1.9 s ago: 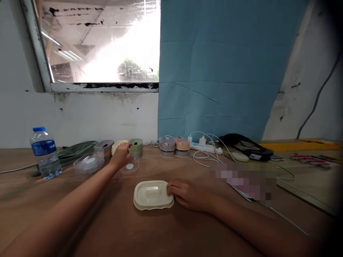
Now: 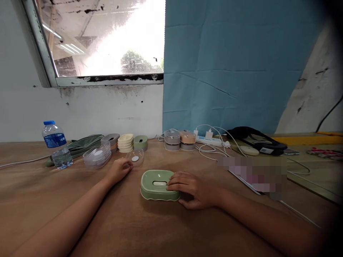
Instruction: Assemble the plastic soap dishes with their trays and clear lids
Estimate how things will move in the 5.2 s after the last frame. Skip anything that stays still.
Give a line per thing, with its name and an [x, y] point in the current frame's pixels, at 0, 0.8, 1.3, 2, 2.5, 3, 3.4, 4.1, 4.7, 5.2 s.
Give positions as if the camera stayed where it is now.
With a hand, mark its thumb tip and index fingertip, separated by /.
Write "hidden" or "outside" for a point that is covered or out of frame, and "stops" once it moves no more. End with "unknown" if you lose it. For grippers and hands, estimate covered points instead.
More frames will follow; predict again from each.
green soap dish body: [160, 185] [160, 186] [160, 189] [162, 182] [154, 146] [158, 145] stops
clear lid with sticker: [135, 158] [160, 171] [161, 179] [163, 173] [155, 141] [158, 140] stops
green soap dish body: [140, 141] [140, 141] [140, 141] [140, 141] [140, 141] [138, 141] [140, 136] [194, 183] [183, 145] [165, 182]
cream soap dish tray: [125, 137] [125, 137] [125, 137] [125, 137] [125, 137] [125, 137] [125, 137] [129, 137] [164, 177] [164, 196]
left hand: [132, 166]/[134, 167] [143, 171]/[143, 163] [141, 183]/[144, 173] [143, 174]/[149, 165] [128, 164]/[131, 164] [127, 164]/[131, 165] [125, 163]/[129, 161] [129, 142]/[130, 140] [147, 185]/[152, 183] [140, 186]/[145, 165]
right hand: [182, 201]/[167, 191] [175, 195]/[167, 170] [175, 205]/[164, 175] [180, 195]/[167, 172] [153, 151]/[155, 146] [140, 146]/[141, 141] [141, 141]/[142, 138] [218, 205]/[210, 191] [191, 163]/[187, 145] [177, 198]/[165, 178]

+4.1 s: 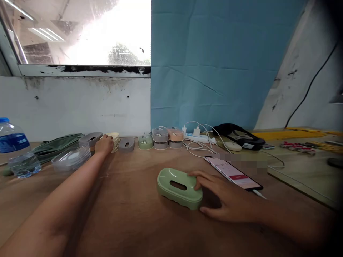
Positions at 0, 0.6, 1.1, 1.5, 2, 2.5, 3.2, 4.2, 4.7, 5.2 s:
green soap dish body: [179, 188] [167, 146] [148, 188] [147, 191] [147, 189] [148, 189] [146, 191] stops
cream soap dish tray: [112, 136] [148, 181] [146, 203] [146, 206] [146, 204] [147, 204] [145, 207] stops
clear lid with sticker: [72, 156] [72, 156] [72, 156] [72, 156] [72, 156] [93, 157] [142, 160] [139, 199] [147, 174] [148, 181]
left hand: [112, 141]/[113, 140] [128, 192]/[133, 189] [120, 194]/[126, 168] [125, 210]/[135, 189] [114, 150]/[117, 145] unknown
right hand: [204, 209]/[196, 194] [176, 166]/[172, 144] [161, 205]/[148, 182] [163, 210]/[148, 179] [163, 212]/[149, 178] [163, 210]/[150, 178] [161, 197]/[157, 163] [157, 207]/[143, 188] [155, 192]/[153, 168] [159, 212]/[151, 177]

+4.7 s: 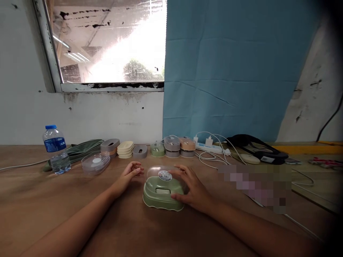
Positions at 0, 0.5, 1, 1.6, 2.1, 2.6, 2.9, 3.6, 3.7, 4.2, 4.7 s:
green soap dish body: [163, 194] [163, 194] [164, 193] [164, 194] [164, 194] [164, 194] [164, 194] [164, 194] [164, 194] [164, 194] [153, 181]
cream soap dish tray: [162, 208] [162, 208] [163, 207] [163, 208] [163, 208] [163, 208] [163, 209] [163, 208] [163, 208] [163, 208] [149, 192]
clear lid with sticker: [163, 178] [164, 184] [163, 184] [163, 184] [163, 184] [163, 185] [163, 185] [163, 184] [163, 184] [164, 184] [153, 173]
left hand: [140, 168]/[141, 165] [146, 207]/[151, 173] [146, 208]/[152, 173] [147, 208]/[153, 173] [146, 208]/[152, 173] [146, 208]/[153, 173] [147, 208]/[153, 173] [146, 209]/[153, 173] [146, 208]/[152, 173] [146, 207]/[153, 173] [134, 176]/[134, 171]
right hand: [171, 195]/[168, 173] [175, 213]/[166, 181] [175, 213]/[167, 181] [174, 214]/[167, 181] [174, 215]/[168, 183] [173, 215]/[167, 183] [173, 215]/[168, 183] [174, 214]/[169, 183] [174, 214]/[169, 183] [182, 214]/[170, 184] [162, 196]/[155, 176]

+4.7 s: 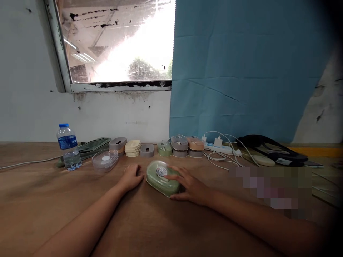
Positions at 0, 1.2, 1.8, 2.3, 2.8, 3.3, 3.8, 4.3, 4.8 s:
green soap dish body: [162, 181] [165, 144] stops
clear lid with sticker: [162, 173] [165, 139] stops
cream soap dish tray: [133, 144] [128, 145] [151, 178] [157, 181] [175, 200] [181, 209] [182, 212] [177, 214] [174, 215]
grey soap dish body: [147, 150] [147, 150] [147, 150] [146, 149] [172, 162] [173, 191] [179, 196] [178, 198] [176, 199]
left hand: [143, 174]/[143, 170] [145, 175]/[144, 168] [133, 160]/[132, 159] [152, 188]/[151, 184] [159, 197]/[159, 184] [154, 219]/[163, 176] [162, 215]/[170, 186] [147, 172]/[150, 164] [113, 160]/[111, 161]
right hand: [172, 196]/[165, 175] [127, 149]/[128, 145] [165, 173]/[161, 173] [144, 155]/[144, 152] [185, 175]/[178, 168] [197, 196]/[185, 189] [206, 205]/[190, 192] [205, 220]/[191, 199] [195, 223]/[171, 200]

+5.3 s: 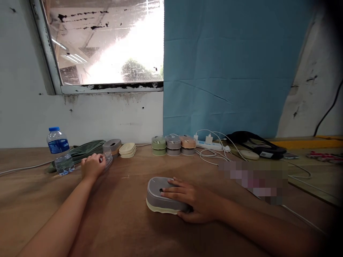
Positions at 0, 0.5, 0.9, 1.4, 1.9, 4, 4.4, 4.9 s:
cream soap dish tray: [165, 209] [167, 204] [170, 196] [171, 197] [171, 197] hidden hidden hidden
grey soap dish body: [168, 194] [168, 190] [172, 184] [173, 185] [172, 187] [144, 151] stops
clear lid with sticker: [104, 158] [104, 148] [149, 157] [171, 184] [171, 178] [144, 147] stops
cream soap dish tray: [128, 148] [128, 148] [128, 148] [128, 148] [128, 148] [126, 147] [150, 181] [168, 194]
left hand: [104, 157]/[103, 159] [95, 149]/[99, 147] [136, 156]/[138, 158] [153, 167]/[159, 171] [152, 187]/[155, 172] [112, 158]/[113, 156] [107, 150]/[105, 146] [120, 147]/[119, 144]
right hand: [182, 215]/[162, 196] [183, 217]/[163, 194] [181, 189]/[172, 168] [185, 200]/[172, 177] [179, 196]/[171, 172] [123, 162]/[122, 157] [168, 180]/[162, 184] [194, 193]/[179, 189]

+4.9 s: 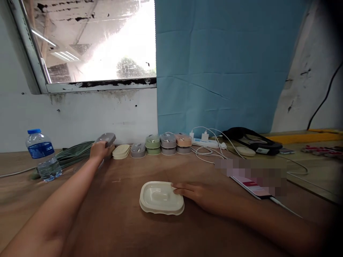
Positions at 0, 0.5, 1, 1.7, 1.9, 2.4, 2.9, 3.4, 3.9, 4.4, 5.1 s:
cream soap dish tray: [161, 198] [160, 205] [162, 210] [157, 210] [157, 210] [155, 210] [154, 210] [154, 210] [153, 212] [153, 212] [158, 210]
grey soap dish body: [106, 140] [157, 185] [161, 193] [157, 194] [158, 193] [156, 194] [155, 195] [156, 197] [154, 197] [155, 197] [159, 195]
clear lid with sticker: [88, 168] [88, 168] [88, 168] [94, 166] [93, 167] [112, 155] [155, 183] [155, 186] [154, 186] [154, 185] [158, 186]
left hand: [111, 148]/[110, 145] [142, 201]/[149, 189] [144, 209]/[154, 197] [87, 172]/[94, 161] [87, 171]/[95, 161] [103, 154]/[95, 151] [137, 171]/[134, 166] [140, 190]/[142, 180] [139, 193]/[138, 184] [138, 193]/[139, 184] [142, 217]/[144, 183]
right hand: [188, 196]/[172, 192] [173, 198]/[161, 168] [178, 215]/[160, 194] [176, 220]/[157, 192] [177, 220]/[157, 192] [174, 218]/[156, 184] [169, 204]/[159, 175] [172, 213]/[158, 179] [171, 214]/[158, 181] [171, 214]/[158, 181] [176, 214]/[161, 181]

